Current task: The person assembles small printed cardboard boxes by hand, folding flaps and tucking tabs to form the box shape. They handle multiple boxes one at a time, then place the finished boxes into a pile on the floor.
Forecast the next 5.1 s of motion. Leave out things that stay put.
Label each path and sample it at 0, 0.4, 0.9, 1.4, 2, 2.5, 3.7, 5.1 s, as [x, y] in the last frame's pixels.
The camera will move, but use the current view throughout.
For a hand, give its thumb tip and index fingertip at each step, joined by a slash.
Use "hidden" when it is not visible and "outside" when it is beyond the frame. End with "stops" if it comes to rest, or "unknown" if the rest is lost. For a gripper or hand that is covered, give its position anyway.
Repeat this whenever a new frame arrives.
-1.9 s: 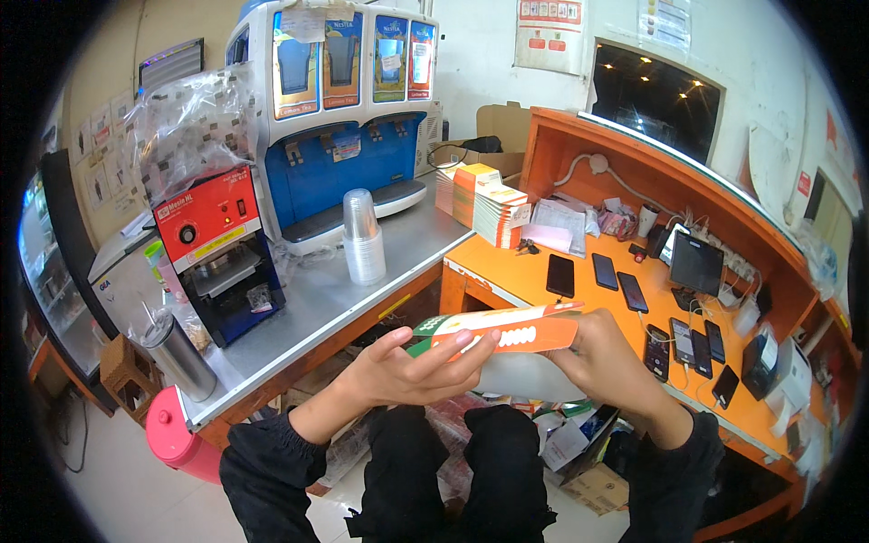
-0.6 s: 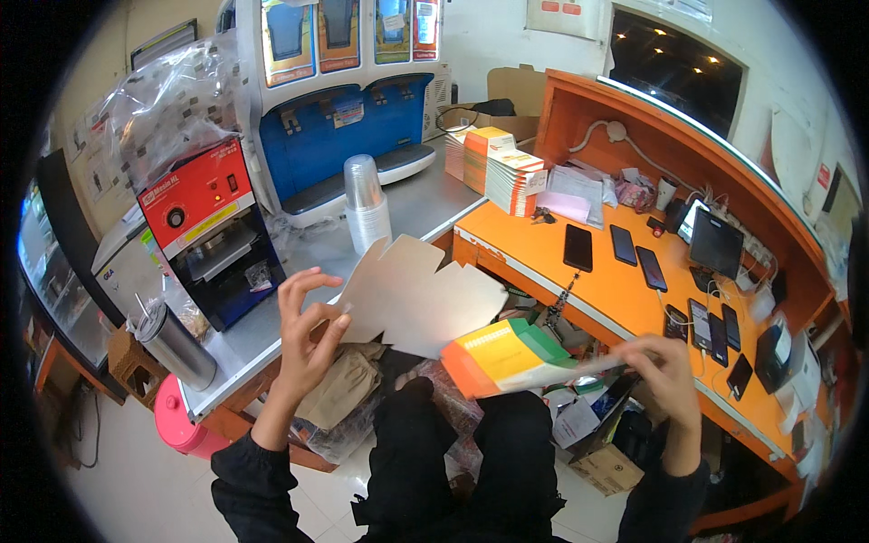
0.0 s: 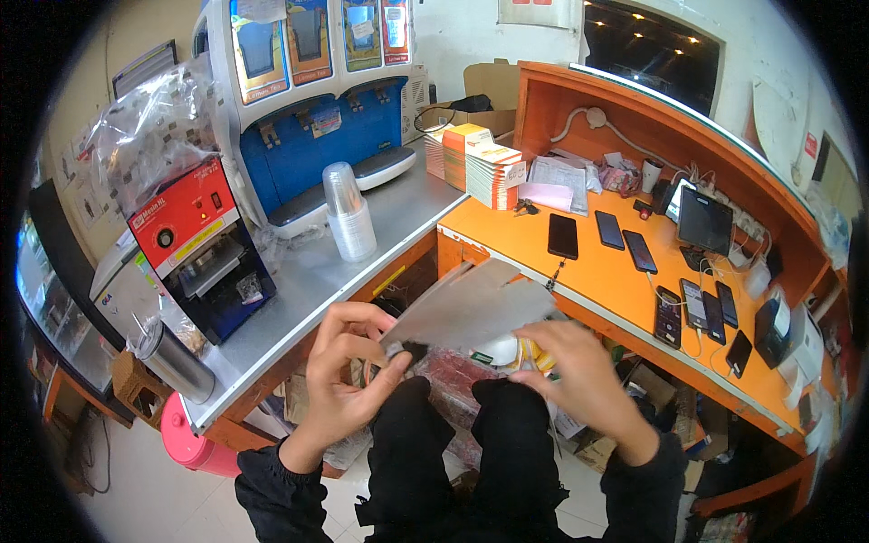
printed cardboard box blank with white inside: [468, 307] [367, 308] [340, 342] [330, 356] [321, 348] [283, 333] [305, 295] [409, 251]
printed cardboard box blank with white inside: hidden hidden hidden hidden hidden [474, 340] [510, 313] [457, 447]
left hand: [404, 360]/[379, 358] [294, 322]/[271, 325] [296, 376]/[266, 372] [273, 392]/[243, 381] [245, 415]/[215, 374] [133, 380]/[120, 351] [143, 362]/[139, 342] [297, 173]/[294, 176]
right hand: [523, 382]/[529, 335] [494, 377]/[512, 338] [414, 359]/[431, 322] [411, 378]/[419, 336] [412, 355]/[418, 339] [501, 305]/[502, 306] [538, 253]/[540, 257] [476, 495]/[470, 489]

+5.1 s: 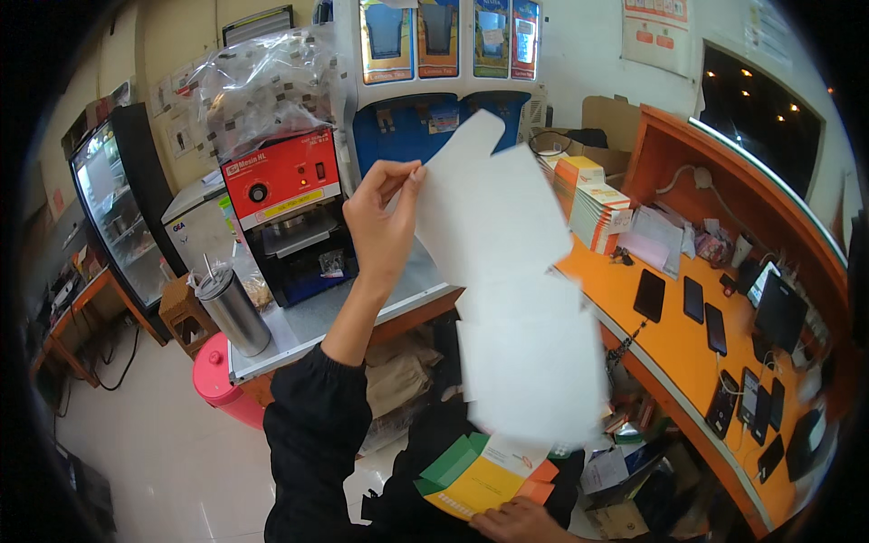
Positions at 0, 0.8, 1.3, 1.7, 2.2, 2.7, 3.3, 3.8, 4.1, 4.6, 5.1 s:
printed cardboard box blank with white inside: [513, 278] [565, 289] [581, 299] [583, 311] [580, 325] [575, 329] [566, 362] [570, 317] [609, 375] [533, 388] [514, 402]
printed cardboard box blank with white inside: [489, 475] [550, 398] stops
left hand: [417, 169]/[414, 170] [441, 238]/[439, 234] [446, 267]/[434, 264] [454, 293]/[443, 288] [456, 323]/[453, 307] [459, 333]/[436, 317] [474, 356]/[468, 321] [478, 320]/[461, 290] [479, 314]/[474, 282] [495, 353]/[495, 350] [502, 360]/[485, 372]
right hand: [488, 525]/[485, 519] [637, 361]/[630, 346] [678, 348]/[695, 327] [685, 360]/[694, 332] [686, 374]/[686, 345] [694, 374]/[692, 358] [673, 365]/[678, 354] [618, 410]/[655, 375] [552, 412]/[549, 391] [548, 403]/[573, 388] [521, 439]/[530, 428]

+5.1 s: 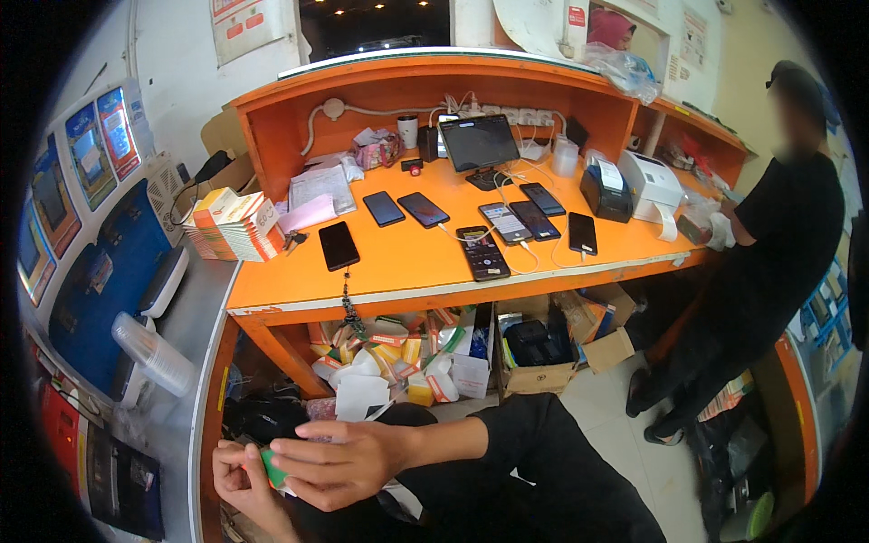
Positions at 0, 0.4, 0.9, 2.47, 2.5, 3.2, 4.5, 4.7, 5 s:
printed cardboard box blank with white inside: [278, 466] [292, 476] [320, 496] [291, 459] [288, 460] [291, 453] [300, 442] [313, 412] [304, 409]
left hand: [244, 443]/[248, 461] [256, 457]/[260, 473] [290, 504]/[285, 504] [278, 457]/[265, 466] [282, 457]/[268, 466] [289, 445]/[279, 450] [308, 451]/[297, 443] [310, 469]/[273, 461] [298, 446]/[294, 438]
right hand: [308, 487]/[296, 479] [311, 479]/[306, 472] [320, 502]/[313, 488] [319, 445]/[315, 439] [319, 442]/[316, 436] [310, 426]/[321, 422] [308, 445]/[295, 414] [332, 385]/[326, 362] [315, 388]/[326, 318]

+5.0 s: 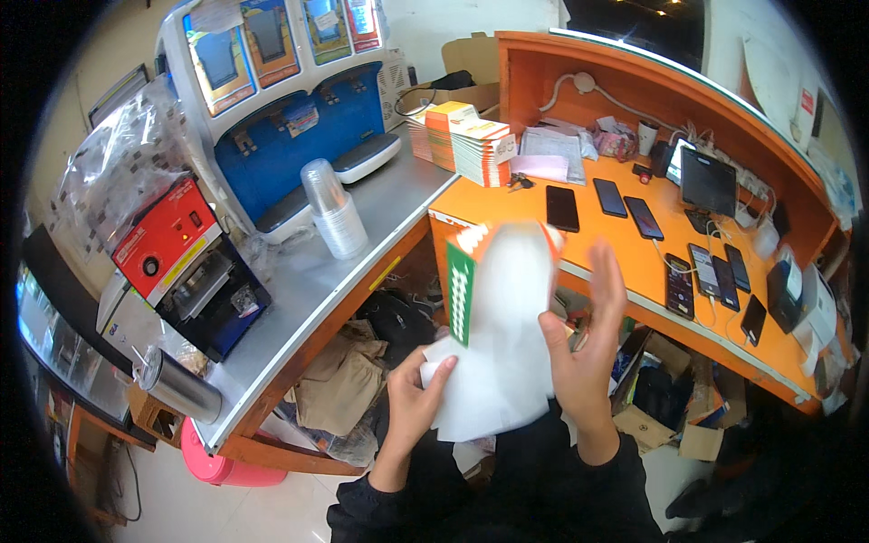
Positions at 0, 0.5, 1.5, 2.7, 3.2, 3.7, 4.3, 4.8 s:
printed cardboard box blank with white inside: [496, 333] [468, 282] [464, 351] [419, 348] [413, 405] [407, 376] [517, 360] [514, 335]
left hand: [453, 361]/[449, 351] [465, 363]/[463, 337] [451, 393]/[464, 381] [465, 389]/[458, 376] [482, 418]/[476, 406] [475, 388]/[463, 369] [436, 377]/[484, 382] [475, 350]/[470, 355]
right hand: [538, 320]/[582, 267] [475, 390]/[480, 353] [536, 388]/[540, 378] [494, 403]/[503, 392] [495, 411]/[504, 408] [494, 408]/[479, 379] [508, 394]/[502, 360] [502, 384]/[489, 379]

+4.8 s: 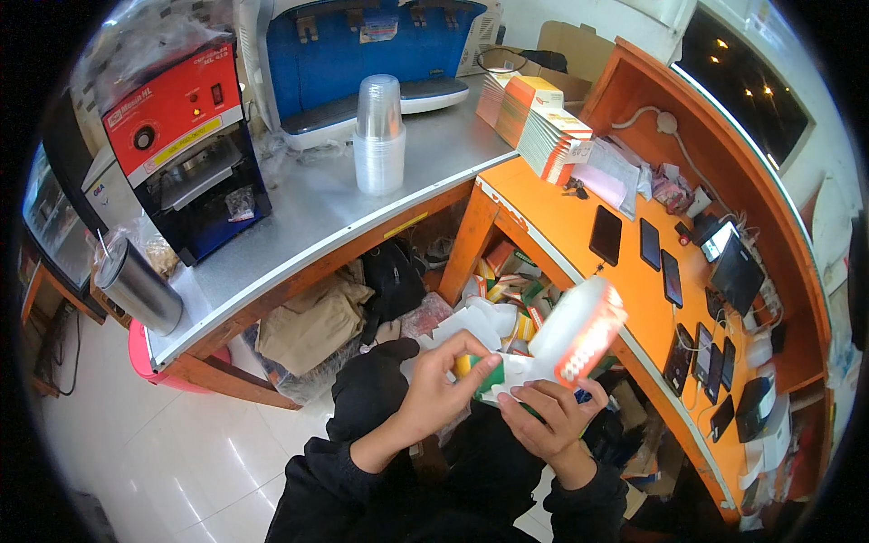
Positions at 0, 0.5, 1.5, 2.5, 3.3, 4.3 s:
printed cardboard box blank with white inside: [540, 360] [542, 364] [533, 365] [511, 352] [522, 356] [504, 387]
left hand: [494, 360]/[485, 362] [500, 370]/[503, 358] [493, 377]/[492, 355] [497, 402]/[497, 392] [500, 406]/[500, 396] [465, 407]/[470, 387]
right hand: [507, 404]/[501, 399] [511, 404]/[517, 407] [515, 399]/[528, 394] [510, 407]/[515, 402] [514, 419]/[523, 425] [560, 354]/[574, 335]

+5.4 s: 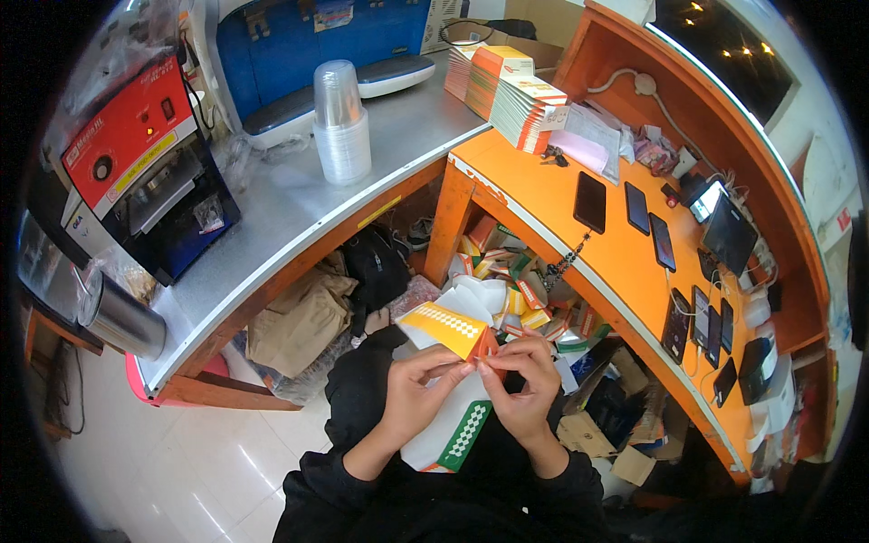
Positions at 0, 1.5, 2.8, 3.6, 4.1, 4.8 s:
printed cardboard box blank with white inside: [456, 301] [446, 327] [453, 338] [467, 310] [460, 324] [443, 318]
left hand: [467, 371]/[468, 358] [434, 360]/[418, 327] [418, 350]/[409, 346] [366, 298]/[357, 277] [462, 283]/[446, 281] [451, 299]/[440, 315]
right hand: [481, 367]/[487, 359] [524, 323]/[547, 305] [548, 390]/[552, 387] [492, 338]/[495, 335] [486, 298]/[494, 288] [470, 326]/[473, 322]

